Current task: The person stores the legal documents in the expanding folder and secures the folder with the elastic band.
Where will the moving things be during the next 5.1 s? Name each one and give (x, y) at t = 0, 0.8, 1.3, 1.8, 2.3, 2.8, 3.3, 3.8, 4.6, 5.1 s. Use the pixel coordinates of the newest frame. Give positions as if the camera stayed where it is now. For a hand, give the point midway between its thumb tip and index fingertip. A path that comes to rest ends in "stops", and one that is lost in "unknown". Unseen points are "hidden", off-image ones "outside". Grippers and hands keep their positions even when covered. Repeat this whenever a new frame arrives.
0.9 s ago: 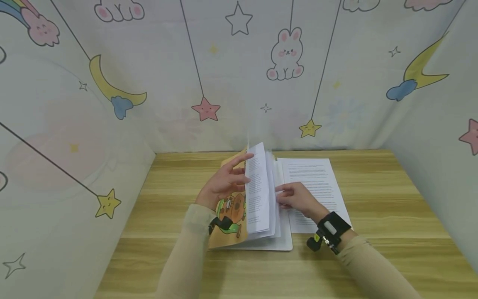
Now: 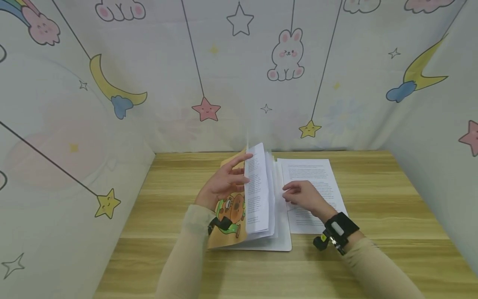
white printed document sheet: (311, 194) (311, 194) (312, 195) (311, 196) (312, 196) (313, 196) (313, 197) (312, 197) (320, 192) (333, 189)
right hand: (278, 192) (316, 187) (321, 195) (323, 195) (324, 196) (324, 196) (326, 195) (333, 194) (341, 193) (354, 192)

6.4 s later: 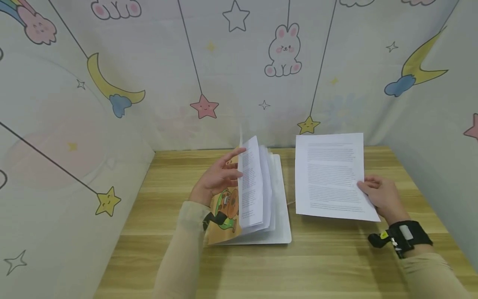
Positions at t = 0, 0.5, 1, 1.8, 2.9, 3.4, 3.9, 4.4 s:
white printed document sheet: (333, 176) (320, 180) (314, 185) (311, 187) (300, 187) (300, 188) (300, 186) (294, 190)
right hand: (353, 180) (340, 182) (334, 185) (332, 187) (317, 186) (317, 185) (317, 184) (306, 185)

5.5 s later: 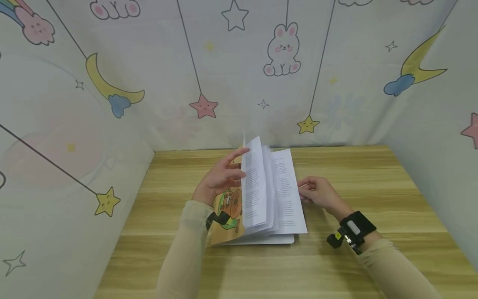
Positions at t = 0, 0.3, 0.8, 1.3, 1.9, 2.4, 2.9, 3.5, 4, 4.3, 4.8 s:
white printed document sheet: (288, 192) (284, 193) (281, 193) (279, 193) (277, 193) hidden hidden hidden hidden hidden hidden
left hand: (244, 161) (244, 161) (243, 161) (244, 161) (244, 161) (245, 161) (245, 161) (251, 163) (259, 168) (263, 170) (270, 174)
right hand: (293, 187) (287, 189) (282, 190) (279, 190) (275, 187) (273, 190) (273, 189) (279, 188) (285, 187) (290, 187) (297, 187)

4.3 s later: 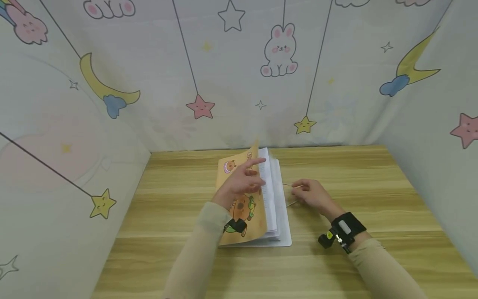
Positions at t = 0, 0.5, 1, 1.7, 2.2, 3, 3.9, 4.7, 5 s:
left hand: (261, 171) (267, 175) (272, 179) (266, 181) (244, 189) (245, 200) (245, 200) unknown
right hand: (287, 187) (294, 188) (298, 188) (301, 188) (301, 189) (296, 191) (274, 188) (267, 194) (266, 194)

